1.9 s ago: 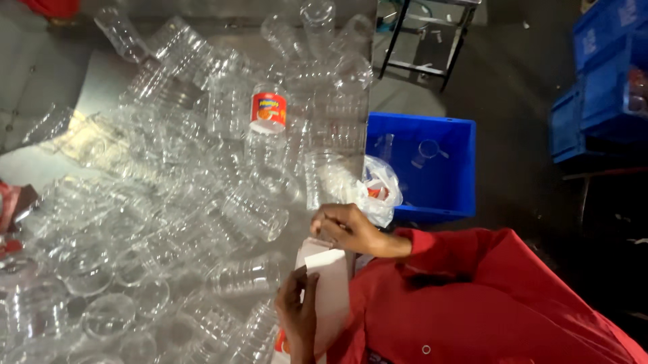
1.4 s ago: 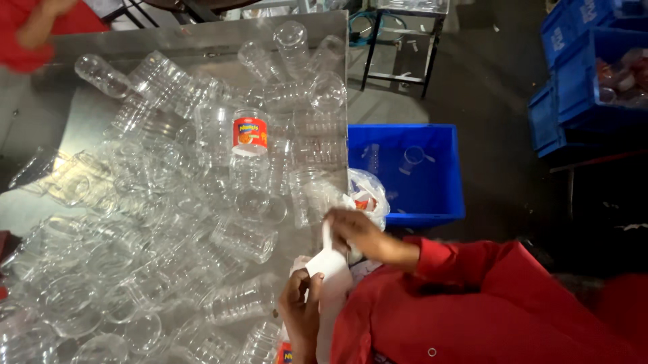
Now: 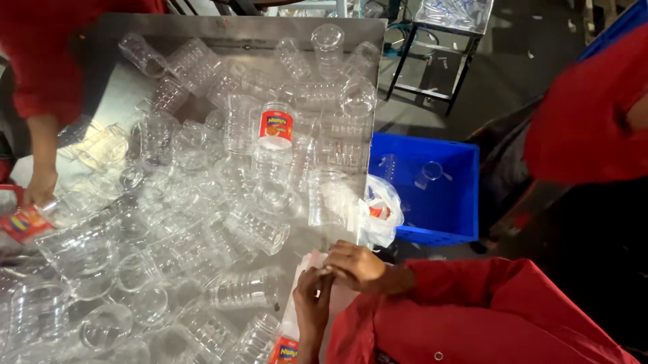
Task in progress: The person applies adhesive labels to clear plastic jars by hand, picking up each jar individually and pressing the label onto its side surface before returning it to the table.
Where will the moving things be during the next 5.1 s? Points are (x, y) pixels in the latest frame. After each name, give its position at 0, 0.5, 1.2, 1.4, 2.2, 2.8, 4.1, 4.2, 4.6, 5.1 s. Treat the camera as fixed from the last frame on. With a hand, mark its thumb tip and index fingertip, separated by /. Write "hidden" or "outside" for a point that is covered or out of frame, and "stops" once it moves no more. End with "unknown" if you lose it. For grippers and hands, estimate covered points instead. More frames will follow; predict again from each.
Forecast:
red and white Nimys label: (329, 283) (310, 287) (401, 261) (408, 253) (396, 188) (343, 293) (304, 267) (292, 281) hidden hidden
clear ribbed plastic jar: (331, 197) (331, 197) (331, 197) (331, 204) (343, 289) (340, 288) (305, 264) (297, 273) hidden hidden
left hand: (331, 275)/(329, 273) (295, 293)/(296, 283) (318, 217)/(295, 209) (345, 229)/(305, 211) (357, 314)/(303, 261) (338, 309)/(304, 260) (311, 292)/(313, 291) (277, 305)/(284, 296) (274, 307)/(252, 302) (286, 299)/(260, 296)
right hand: (332, 276)/(329, 267) (364, 197)/(364, 190) (388, 257)/(379, 251) (405, 256)/(392, 240) (387, 195)/(380, 189) (346, 278)/(341, 269) (324, 259)/(304, 213) (311, 275)/(293, 222) (273, 248)/(265, 238) (288, 269)/(290, 265)

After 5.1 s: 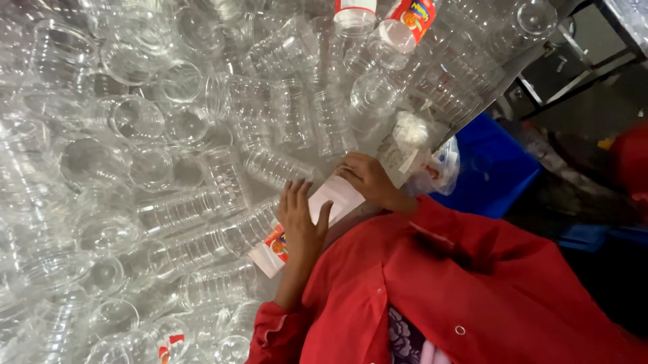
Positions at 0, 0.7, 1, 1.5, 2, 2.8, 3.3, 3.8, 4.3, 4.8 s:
red and white Nimys label: (324, 205) (364, 205) (372, 218) (319, 164) (380, 208) (339, 214) (378, 207) (461, 218) (465, 167) (462, 179)
clear ribbed plastic jar: (334, 123) (334, 123) (334, 123) (334, 123) (334, 123) (334, 123) (334, 123) (337, 163) (396, 200) (385, 183)
left hand: (329, 199)/(309, 180) (364, 199)/(365, 192) (360, 208)/(349, 212) (251, 168)/(225, 154) (372, 206)/(370, 197) (307, 189)/(322, 202) (363, 174)/(371, 173) (349, 199)/(346, 191) (373, 198)/(368, 157) (366, 208)/(354, 170)
right hand: (338, 173)/(340, 170) (370, 202)/(372, 193) (440, 144)/(424, 154) (385, 182)/(394, 189) (388, 193)/(392, 192) (438, 154)/(438, 147) (386, 212)/(374, 198) (459, 195)/(454, 189) (469, 163)/(460, 159) (468, 174)/(461, 167)

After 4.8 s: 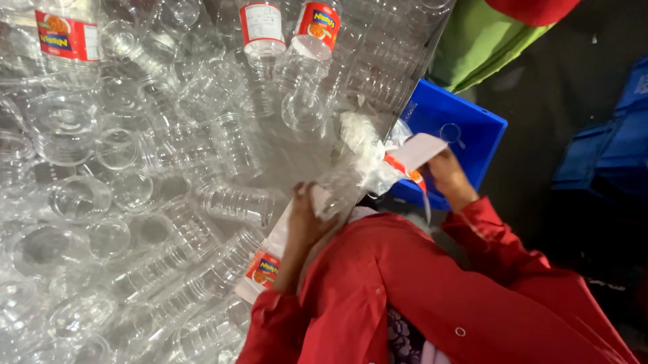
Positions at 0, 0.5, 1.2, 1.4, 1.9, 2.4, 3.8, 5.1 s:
red and white Nimys label: (414, 159) (397, 194) (352, 225) (344, 225) (303, 183) (314, 194) (190, 19) outside
clear ribbed plastic jar: (345, 186) (309, 183) (335, 232) (337, 230) (306, 177) (308, 197) (175, 6) outside
red and white Nimys label: hidden hidden hidden hidden hidden hidden (358, 228) (341, 234)
left hand: (337, 216)/(313, 184) (329, 202)/(289, 167) (334, 247)/(308, 190) (332, 245)/(309, 192) (314, 213)/(318, 203) (303, 222)/(307, 214) (295, 181)/(261, 139) (337, 220)/(331, 210)
right hand: (420, 151)/(412, 146) (396, 168)/(389, 167) (351, 215)/(352, 206) (353, 207)/(354, 198) (346, 198)/(367, 143) (344, 207)/(344, 195) (353, 211)/(346, 212) (358, 176)/(354, 174)

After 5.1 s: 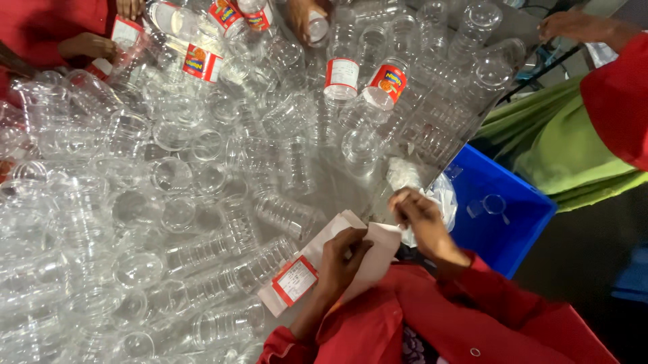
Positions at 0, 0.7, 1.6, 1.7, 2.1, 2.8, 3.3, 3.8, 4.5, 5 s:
red and white Nimys label: (371, 258) (370, 265) (304, 230) (329, 225) (380, 260) (378, 252) (375, 243) (374, 242) (444, 232) (427, 210)
clear ribbed plastic jar: (288, 216) (288, 216) (288, 216) (288, 216) (288, 216) (288, 216) (288, 216) (288, 216) (301, 222) (357, 233)
left hand: (370, 244)/(365, 234) (367, 250)/(364, 243) (254, 232)/(238, 221) (292, 231)/(287, 212) (377, 246)/(371, 241) (373, 240)/(368, 233) (365, 237)/(360, 231) (357, 242)/(358, 233) (328, 244)/(328, 225) (337, 239)/(314, 210)
right hand: (396, 208)/(392, 206) (382, 231)/(377, 230) (377, 224)/(373, 216) (377, 221)/(371, 217) (378, 230)/(379, 226) (393, 231)/(390, 224) (436, 195)/(432, 191) (423, 207)/(430, 188) (455, 223)/(438, 213) (437, 195)/(434, 196)

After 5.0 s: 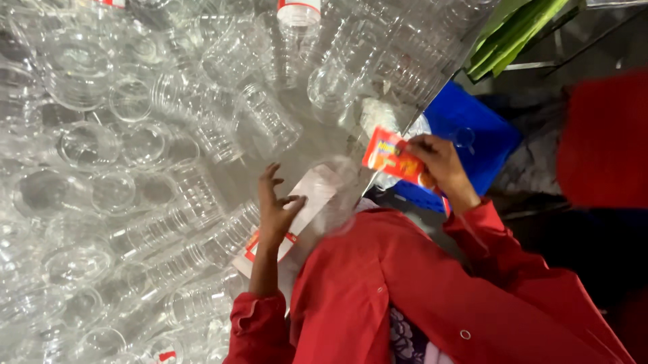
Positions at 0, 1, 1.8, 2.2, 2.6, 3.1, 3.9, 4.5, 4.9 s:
red and white Nimys label: (399, 162) (364, 221) (323, 183) (311, 184) (311, 187) (299, 10) (350, 88) stops
clear ribbed plastic jar: (326, 192) (347, 219) (336, 184) (315, 182) (316, 185) (308, 23) (358, 76) stops
left hand: (304, 201)/(277, 170) (330, 210)/(312, 184) (317, 206)/(312, 188) (303, 209)/(310, 202) (319, 212)/(311, 220) (291, 251)/(265, 240) (304, 206)/(293, 194) (304, 215)/(283, 199) (332, 228)/(323, 214)
right hand: (411, 147)/(407, 148) (360, 203)/(356, 190) (354, 194)/(350, 158) (347, 201)/(344, 194) (340, 184)/(344, 137) (336, 92)/(310, 72) (317, 176)/(315, 163) (314, 151)/(316, 151) (315, 175)/(308, 162)

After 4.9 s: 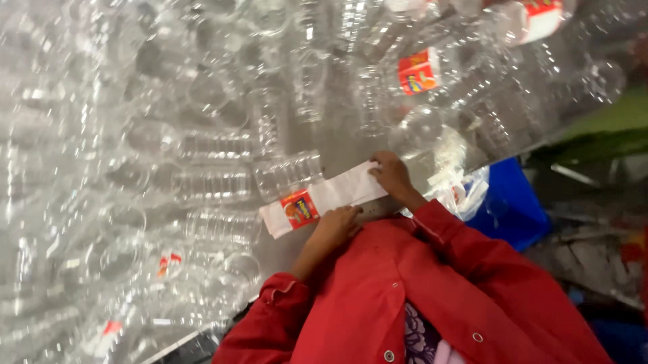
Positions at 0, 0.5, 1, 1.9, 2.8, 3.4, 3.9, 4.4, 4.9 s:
red and white Nimys label: (342, 189) (365, 176) (375, 217) (390, 215) (393, 220) (383, 153) (420, 222) (416, 229) (405, 230)
red and white Nimys label: hidden hidden hidden hidden (474, 278) (496, 281) hidden hidden hidden
left hand: (358, 225)/(357, 208) (345, 213)/(338, 195) (379, 234)/(372, 226) (373, 227)/(366, 228) (367, 203)/(381, 197) (384, 194)/(392, 188) (405, 213)/(409, 202) (396, 215)/(396, 212) (394, 218)/(393, 215)
right hand: (369, 173)/(370, 158) (409, 133)/(411, 131) (383, 217)/(384, 207) (403, 225)/(404, 221) (417, 218)/(418, 205) (419, 213)/(415, 211) (424, 215)/(417, 213) (430, 219)/(432, 211) (414, 217)/(414, 213)

